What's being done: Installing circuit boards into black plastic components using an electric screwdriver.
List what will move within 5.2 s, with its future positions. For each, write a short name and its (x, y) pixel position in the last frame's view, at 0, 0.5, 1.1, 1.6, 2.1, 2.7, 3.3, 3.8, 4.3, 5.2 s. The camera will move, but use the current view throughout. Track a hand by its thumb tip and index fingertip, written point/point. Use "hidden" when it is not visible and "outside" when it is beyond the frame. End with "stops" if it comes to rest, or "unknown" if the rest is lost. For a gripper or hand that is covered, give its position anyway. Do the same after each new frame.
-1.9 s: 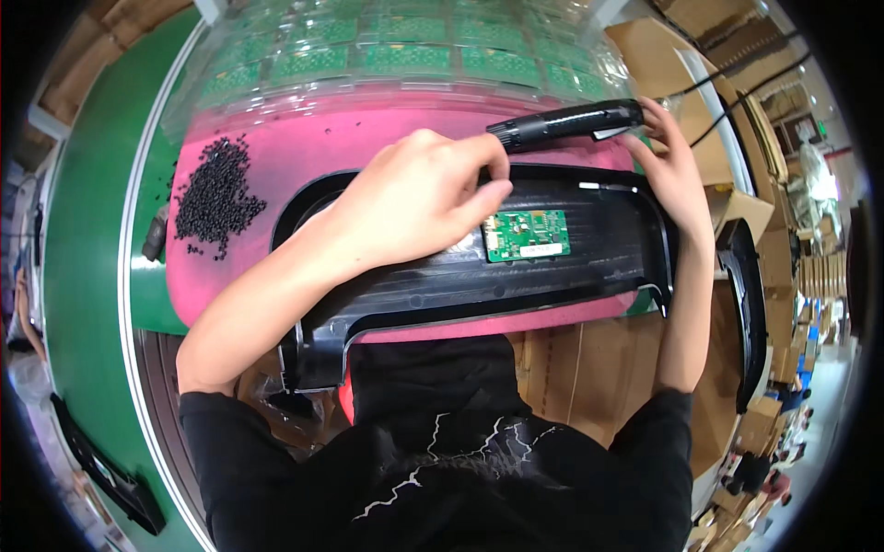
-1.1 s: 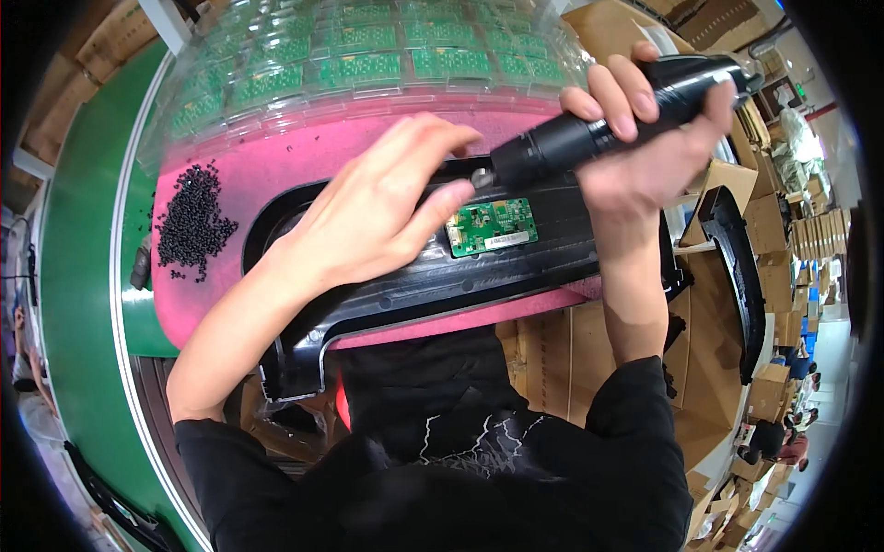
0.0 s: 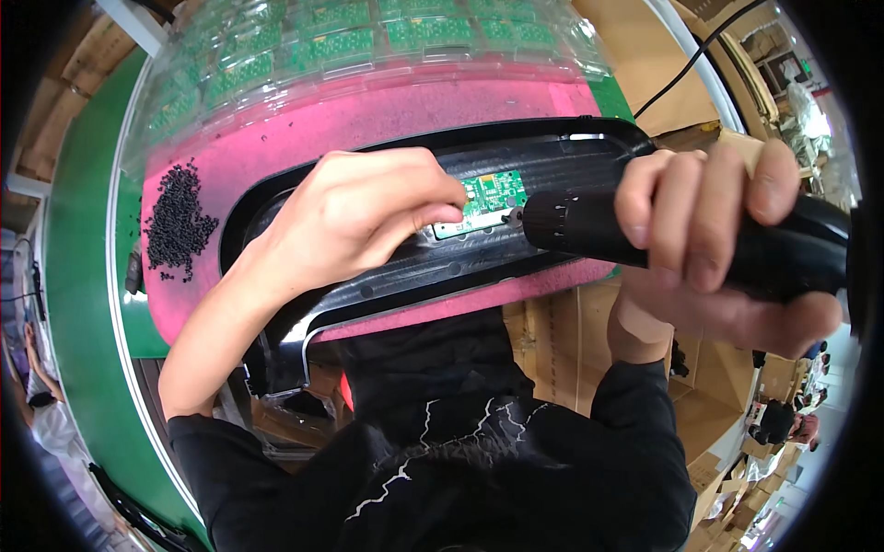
black electric screwdriver: (677, 235) (658, 259) (654, 254) (649, 246) (651, 106) (632, 95) (634, 176) (621, 160) (647, 110) (611, 90)
left hand: (445, 220)/(440, 205) (439, 240)/(442, 217) (440, 235)/(443, 217) (442, 229)/(445, 208) (436, 231)/(426, 206) (431, 226)/(429, 207) (446, 219)/(437, 187) (426, 206)/(423, 185) (431, 222)/(436, 206) (427, 219)/(433, 205)
right hand: (808, 380)/(772, 216) (774, 413)/(779, 259) (770, 404)/(775, 251) (760, 386)/(761, 237) (709, 102)/(599, 68) (697, 167)/(630, 113) (806, 217)/(741, 125) (805, 273)/(680, 80) (724, 135)/(632, 79) (602, 55)/(556, 61)

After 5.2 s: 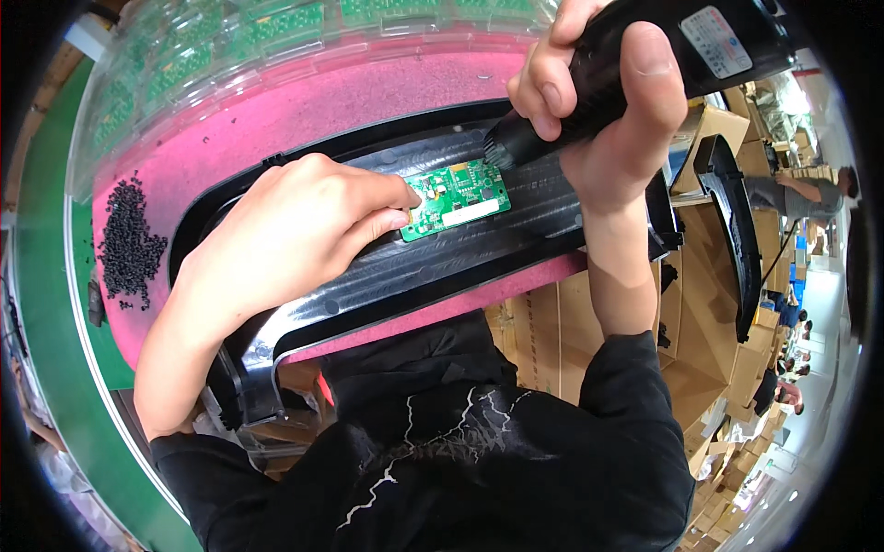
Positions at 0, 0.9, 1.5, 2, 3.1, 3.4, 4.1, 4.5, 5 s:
black electric screwdriver: (622, 72) (616, 144) (602, 53) outside (736, 213) (719, 174) (695, 179) (683, 169) (601, 212)
left hand: (392, 220)/(398, 202) (379, 220)/(373, 198) (359, 230)/(359, 217) (348, 221)/(353, 204) (396, 229)/(397, 195) (392, 241)/(398, 200) (383, 230)/(380, 211) (379, 232)/(371, 212) (378, 241)/(369, 199)
right hand: (618, 30)/(548, 32) (816, 311)/(610, 48) (499, 46)/(432, 47) (325, 80)/(352, 54) (832, 332)/(777, 148) (811, 232)/(676, 95) (768, 221)/(632, 114) (745, 201)/(624, 105) (734, 265)/(547, 145)

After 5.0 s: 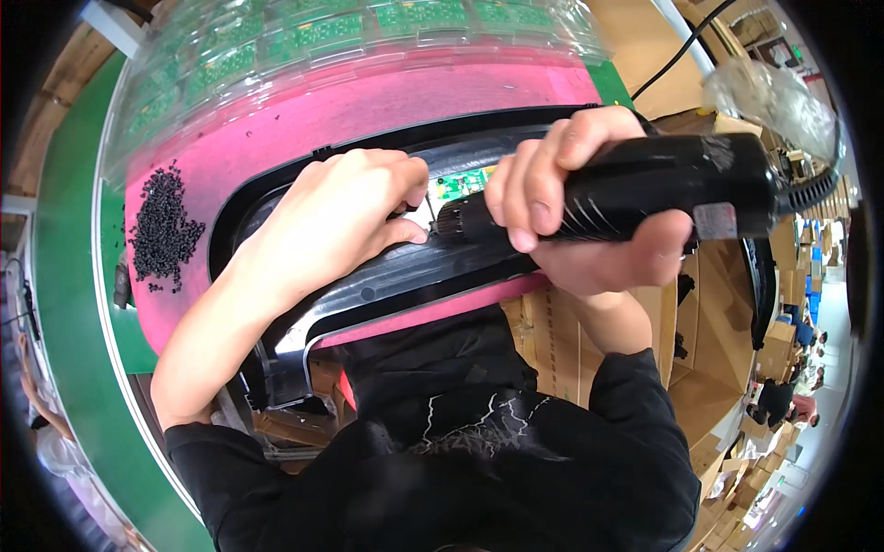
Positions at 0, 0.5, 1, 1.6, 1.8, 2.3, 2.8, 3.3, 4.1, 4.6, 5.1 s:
black electric screwdriver: (615, 190) (653, 218) (671, 247) (669, 246) (673, 246) (632, 183) (622, 197) (619, 210) (571, 158) (645, 219) (699, 222)
left hand: (412, 234)/(405, 194) (445, 238)/(434, 210) (447, 220)/(446, 201) (443, 210)/(447, 196) (443, 219)/(447, 208) (434, 176)/(424, 171) (423, 211)/(422, 191) (430, 210)/(421, 197) (428, 204)/(424, 189) (441, 230)/(436, 208) (446, 241)/(458, 195)
right hand: (732, 233)/(568, 137) (794, 306)/(709, 174) (797, 378)/(759, 216) (796, 387)/(760, 221) (802, 368)/(771, 218) (763, 241)/(571, 117) (756, 337)/(604, 144) (746, 353)/(579, 140) (602, 231)/(473, 129) (810, 368)/(715, 159) (813, 347)/(754, 173)

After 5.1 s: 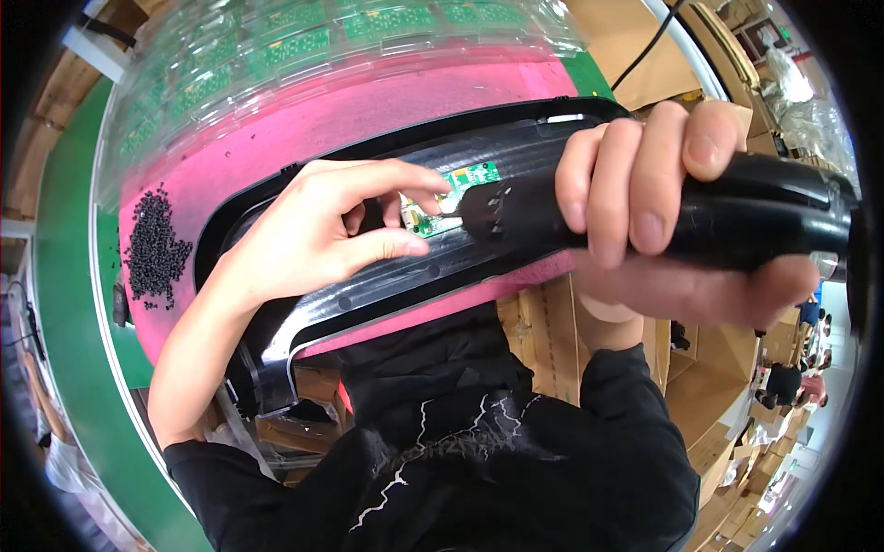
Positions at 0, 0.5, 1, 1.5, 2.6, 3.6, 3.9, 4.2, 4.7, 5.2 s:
black electric screwdriver: (663, 211) (654, 121) (599, 87) (543, 54) (525, 61) stops
black plastic housing: (414, 241) (414, 241) (414, 241) (406, 215) (97, 405) (133, 484) stops
clear plastic tray: (331, 48) (331, 48) (331, 48) (331, 48) (331, 48) outside hidden hidden hidden (753, 478)
left hand: (417, 247)/(428, 200) (392, 223)/(409, 190) (321, 192)/(325, 138) (254, 358)/(253, 348) (164, 496)/(144, 469) (389, 374)/(411, 360) (398, 342)/(418, 325) (441, 292)/(462, 272) (570, 312)/(566, 315) (521, 254)/(515, 251)
right hand: (810, 345)/(723, 148) (693, 122)/(572, 81) (583, 104)/(547, 98) (600, 56)/(587, 47) (270, 455)/(213, 485) unknown

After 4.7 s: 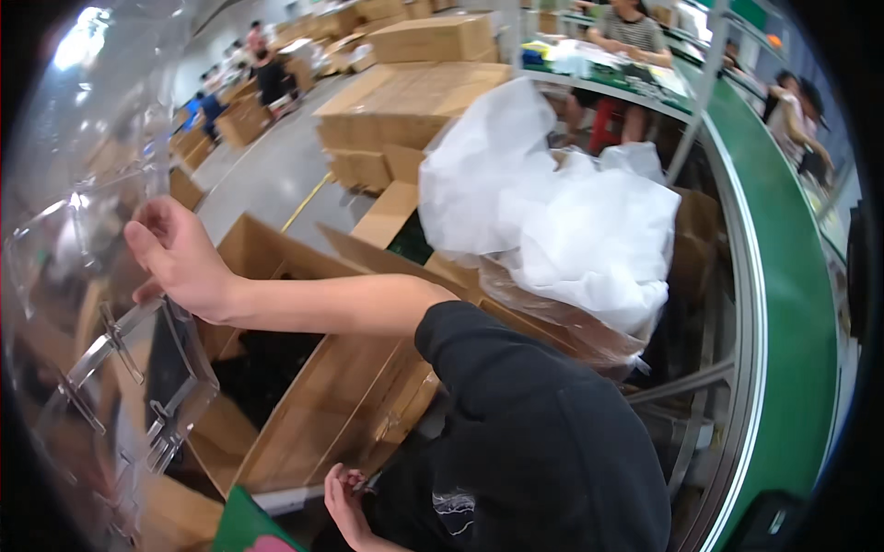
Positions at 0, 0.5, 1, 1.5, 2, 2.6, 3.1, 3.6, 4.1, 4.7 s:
black plastic housing: (164, 351) (164, 351) (164, 351) (164, 351) (160, 366) (194, 527) outside outside outside outside
clear plastic tray: (97, 290) (248, 185) (307, 190) (383, 99) (383, 99) hidden hidden hidden hidden hidden
left hand: (331, 477)/(339, 465) (352, 470)/(355, 469) (354, 493)/(361, 494) (355, 492)/(361, 490) (377, 500)/(377, 497) outside outside outside outside outside
right hand: (129, 227)/(135, 225) (309, 200)/(323, 170) (364, 155)/(365, 143) (318, 135)/(328, 125) (199, 342)/(174, 334) (205, 458)/(197, 465) outside outside outside unknown

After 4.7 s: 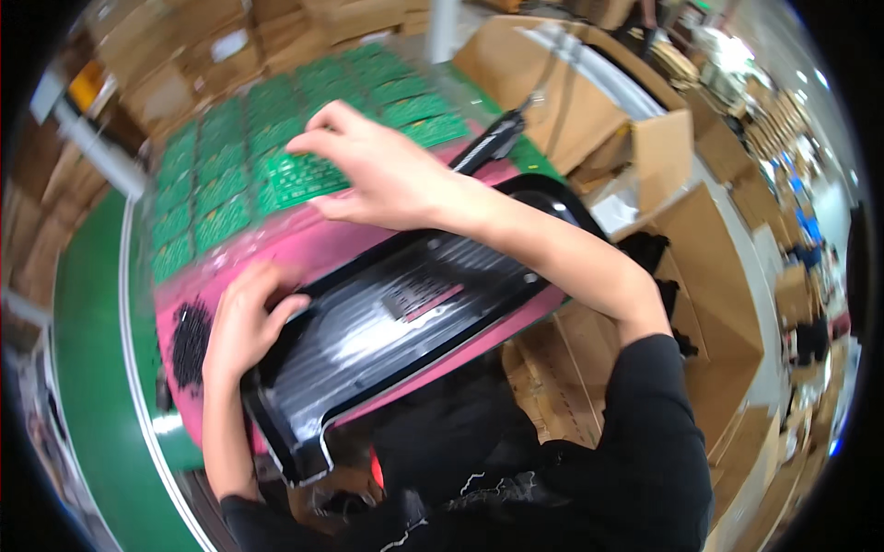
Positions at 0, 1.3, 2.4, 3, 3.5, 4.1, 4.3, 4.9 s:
black electric screwdriver: (483, 148) (483, 148) (483, 148) (483, 148) (452, 156) (357, 125) (305, 137) (348, 122)
black plastic housing: (401, 317) (401, 317) (401, 317) (386, 333) (418, 304) stops
green circuit board: (301, 179) (420, 291) (423, 292) (418, 304) stops
left hand: (302, 307)/(293, 273) (390, 331)/(387, 276) (402, 332)/(387, 287) (234, 258)/(226, 249) (189, 331)/(183, 308) (198, 287)/(200, 272) (224, 290)/(225, 271) (301, 244)/(307, 245)
right hand: (320, 208)/(298, 151) (471, 301)/(455, 249) (468, 292)/(452, 254) (529, 191)/(525, 191) (478, 111)/(491, 92) (348, 95)/(364, 81) (319, 82)/(314, 93) (396, 94)/(374, 84)

